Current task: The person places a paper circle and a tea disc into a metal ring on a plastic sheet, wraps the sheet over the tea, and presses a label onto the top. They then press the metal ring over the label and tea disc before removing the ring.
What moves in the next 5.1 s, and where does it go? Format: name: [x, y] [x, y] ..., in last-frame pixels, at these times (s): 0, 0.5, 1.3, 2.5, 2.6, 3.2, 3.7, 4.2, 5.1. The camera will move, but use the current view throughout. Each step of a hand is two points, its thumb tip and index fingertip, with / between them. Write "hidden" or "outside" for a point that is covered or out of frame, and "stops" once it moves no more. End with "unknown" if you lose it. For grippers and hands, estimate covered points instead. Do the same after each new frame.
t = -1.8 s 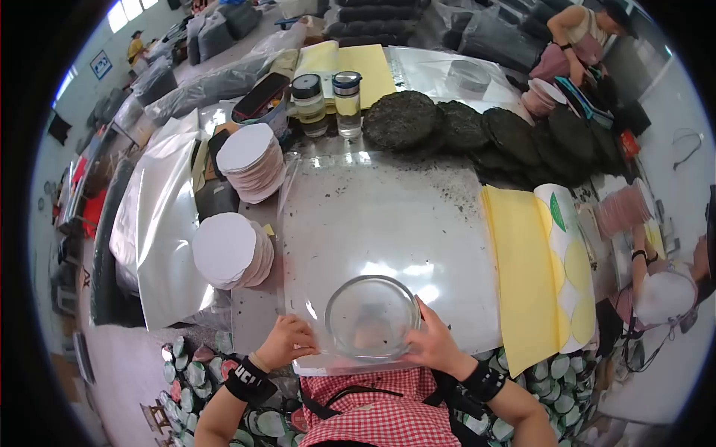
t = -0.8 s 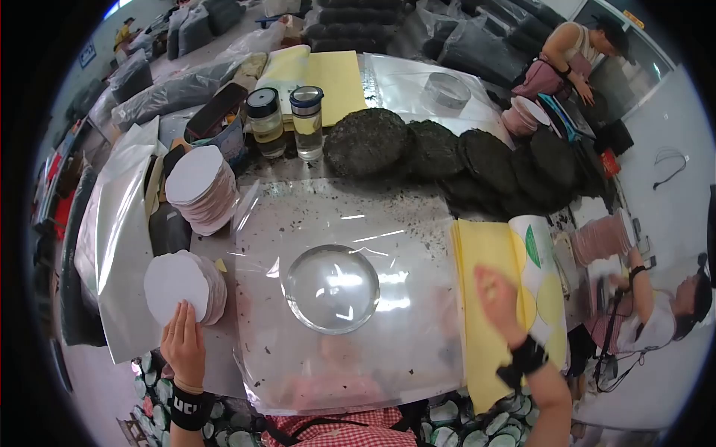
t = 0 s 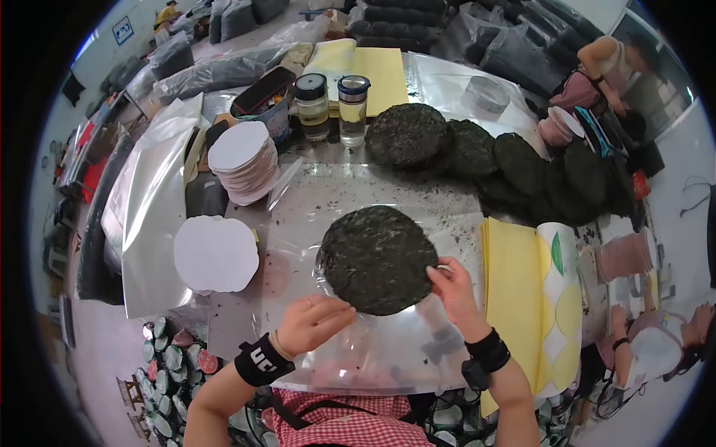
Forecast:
metal ring: [360, 266] [360, 266] [360, 266] [360, 266] [360, 266] [360, 266] [360, 266] [360, 266] [362, 294]
clear plastic sheet: [371, 274] [365, 270] [367, 283] [372, 280] [369, 283] [362, 294] stops
dark tea disc: [378, 260] [359, 263] [364, 278] [365, 291] [366, 288] [362, 294] stops
round green label: [557, 254] [557, 254] [557, 254] [557, 254] [557, 254] [557, 254] [557, 254] [520, 252] [361, 292]
left hand: [345, 326]/[350, 312] [345, 277]/[349, 230] [358, 333]/[339, 289] [382, 298]/[374, 264] [380, 298]/[357, 252] [369, 321]/[372, 277] [377, 320]/[371, 275] [378, 320]/[370, 277] [319, 300]/[321, 280]
right hand: [429, 269]/[430, 262] [369, 273]/[371, 237] [360, 300]/[375, 277] [431, 250]/[436, 239] [392, 256]/[392, 233] [370, 302]/[369, 298] [535, 260]/[542, 256] [507, 279]/[507, 272] [332, 314]/[327, 277]

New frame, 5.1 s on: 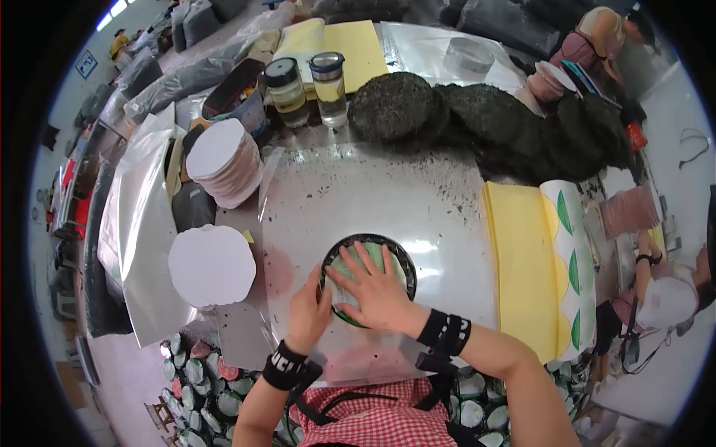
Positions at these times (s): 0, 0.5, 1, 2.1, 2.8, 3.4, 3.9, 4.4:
metal ring: [368, 280] [390, 345] [361, 350] [324, 408] [364, 266] stops
clear plastic sheet: hidden [371, 276] [371, 276] [370, 277] [373, 256] stops
white paper circle: hidden hidden hidden [200, 270] [206, 266] [370, 247] [365, 258] [365, 258]
dark tea disc: [392, 106] [392, 106] [392, 106] [392, 106] [392, 106] [392, 106] [388, 102] [381, 181]
round green label: [367, 279] [349, 294] hidden hidden hidden hidden hidden hidden
left hand: [325, 293]/[324, 272] [365, 352]/[356, 321] [307, 361]/[301, 357] [301, 347]/[301, 345] [228, 297]/[217, 269] [376, 286]/[381, 259] [353, 302]/[354, 282] [335, 315]/[333, 301]
right hand: [340, 306]/[329, 269] [357, 299]/[361, 266] [379, 366]/[382, 337] [377, 411]/[374, 394] [437, 400]/[434, 395] [430, 120]/[434, 125] [417, 123]/[427, 115] [433, 199]/[431, 203]

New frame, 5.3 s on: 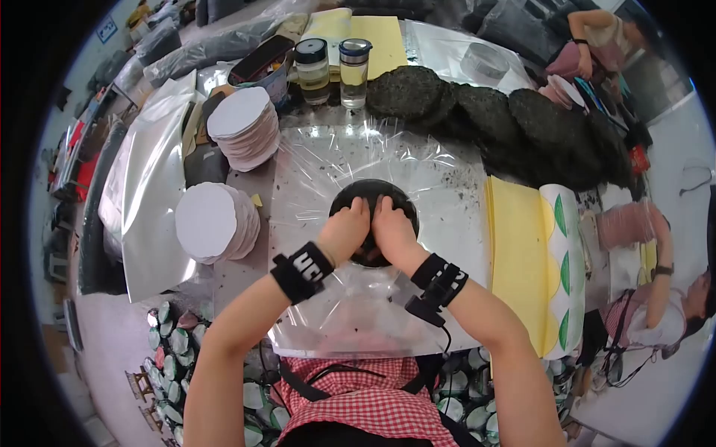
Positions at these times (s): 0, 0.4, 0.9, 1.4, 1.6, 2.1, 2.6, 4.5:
dark tea disc: [374, 222] [376, 226] [368, 239] stops
round green label: hidden hidden hidden hidden [564, 328] [564, 328] [564, 328] [421, 248]
left hand: [354, 252]/[361, 206] [389, 362]/[400, 345] [388, 297]/[370, 239] [371, 255]/[359, 241] [351, 257]/[331, 230] [355, 235]/[348, 215] [374, 260]/[370, 217] [385, 265]/[386, 229]
right hand: [380, 231]/[384, 202] [375, 259]/[389, 216] [423, 247]/[437, 235] [395, 266]/[429, 230] [360, 241]/[358, 218] [361, 232]/[353, 223] [376, 246]/[377, 242] [428, 296]/[441, 252]

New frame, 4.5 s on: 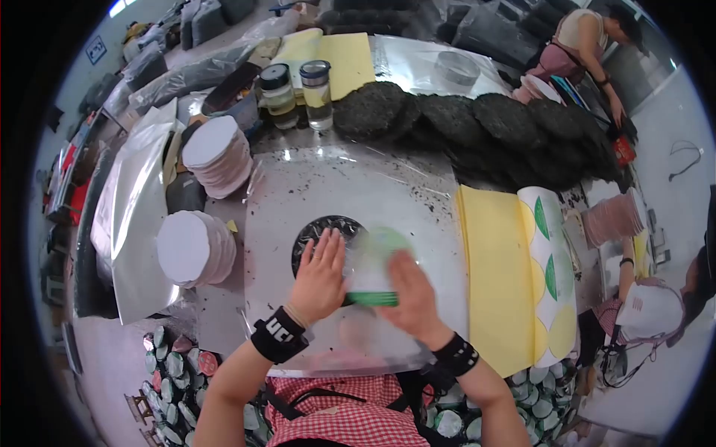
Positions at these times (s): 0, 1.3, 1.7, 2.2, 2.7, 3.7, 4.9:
metal ring: [333, 259] [341, 317] [334, 309] [300, 313] [343, 241] stops
white paper circle: hidden [180, 249] [180, 249] [180, 249] [181, 239] [344, 240] hidden
dark tea disc: [369, 110] [369, 110] [369, 110] [369, 110] [369, 110] [361, 141] [344, 246]
round green label: [378, 266] [245, 381] hidden hidden hidden hidden hidden
left hand: [352, 284]/[351, 248] [311, 326]/[302, 296] [271, 358]/[266, 352] [259, 342]/[263, 336] [202, 273]/[191, 246] [338, 291]/[347, 277] [304, 355]/[302, 342]
right hand: [396, 313]/[406, 268] [306, 304]/[301, 293] [355, 343]/[362, 316] [336, 357]/[343, 344] [404, 404]/[391, 384] [412, 166]/[417, 167] [352, 280]/[360, 220]

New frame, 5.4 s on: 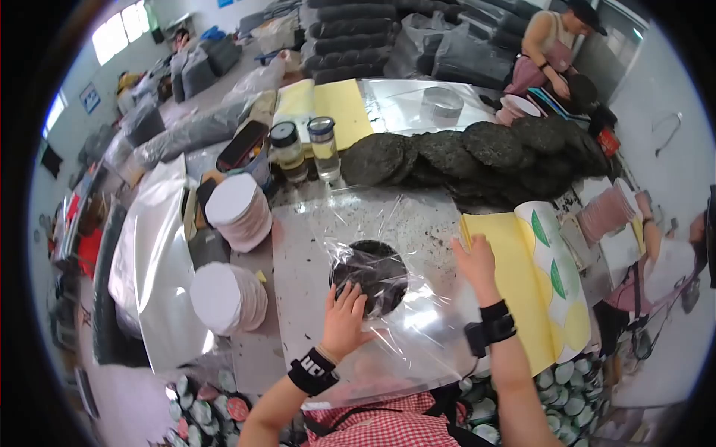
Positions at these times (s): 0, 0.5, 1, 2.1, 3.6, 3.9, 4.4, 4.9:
metal ring: [368, 279] [368, 279] [368, 279] [368, 279] [368, 279] [368, 279] [368, 279] [393, 288]
clear plastic sheet: [375, 279] [377, 273] [373, 265] [384, 280] [388, 287] stops
round green label: [556, 278] [556, 278] [556, 278] [556, 278] [578, 274] [548, 253] [388, 283] [385, 293]
left hand: [383, 332]/[365, 295] [371, 295]/[357, 281] [374, 286]/[363, 261] [383, 293]/[360, 255] [405, 302]/[393, 264] [404, 299]/[391, 262] [402, 303]/[404, 278] [360, 298]/[356, 275]
right hand: [446, 246]/[457, 239] [394, 308]/[427, 260] [378, 275]/[382, 261] [392, 283]/[397, 279] [587, 291]/[589, 287] [534, 287]/[544, 272] [394, 287]/[396, 252] [368, 310]/[361, 278]

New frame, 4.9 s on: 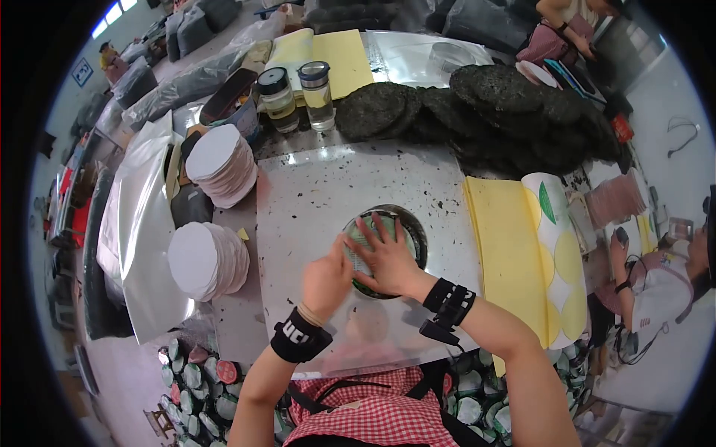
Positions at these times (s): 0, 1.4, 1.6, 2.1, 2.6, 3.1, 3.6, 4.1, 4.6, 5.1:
metal ring: [385, 251] [366, 251] [361, 248] stops
white paper circle: hidden [192, 258] [192, 258] [197, 255] [381, 272] [263, 173] [364, 242] hidden hidden hidden
dark tea disc: [370, 110] [370, 110] [370, 110] [370, 110] [427, 106] [487, 209] [480, 220] [361, 243] stops
left hand: [348, 262]/[344, 236] [289, 360]/[293, 354] [271, 344]/[269, 325] [211, 281]/[210, 265] [343, 293]/[355, 277] [263, 201]/[257, 195] [349, 285]/[356, 273] [340, 280]/[340, 249] [352, 278]/[347, 232] [337, 359]/[337, 337]
right hand: [356, 275]/[350, 238] [375, 310]/[381, 286] [391, 340]/[391, 316] [402, 145]/[398, 130] [455, 131]/[452, 119] [517, 241]/[512, 228] [504, 253]/[501, 240] [369, 288]/[374, 245] [372, 255]/[376, 222] [369, 274]/[379, 232]

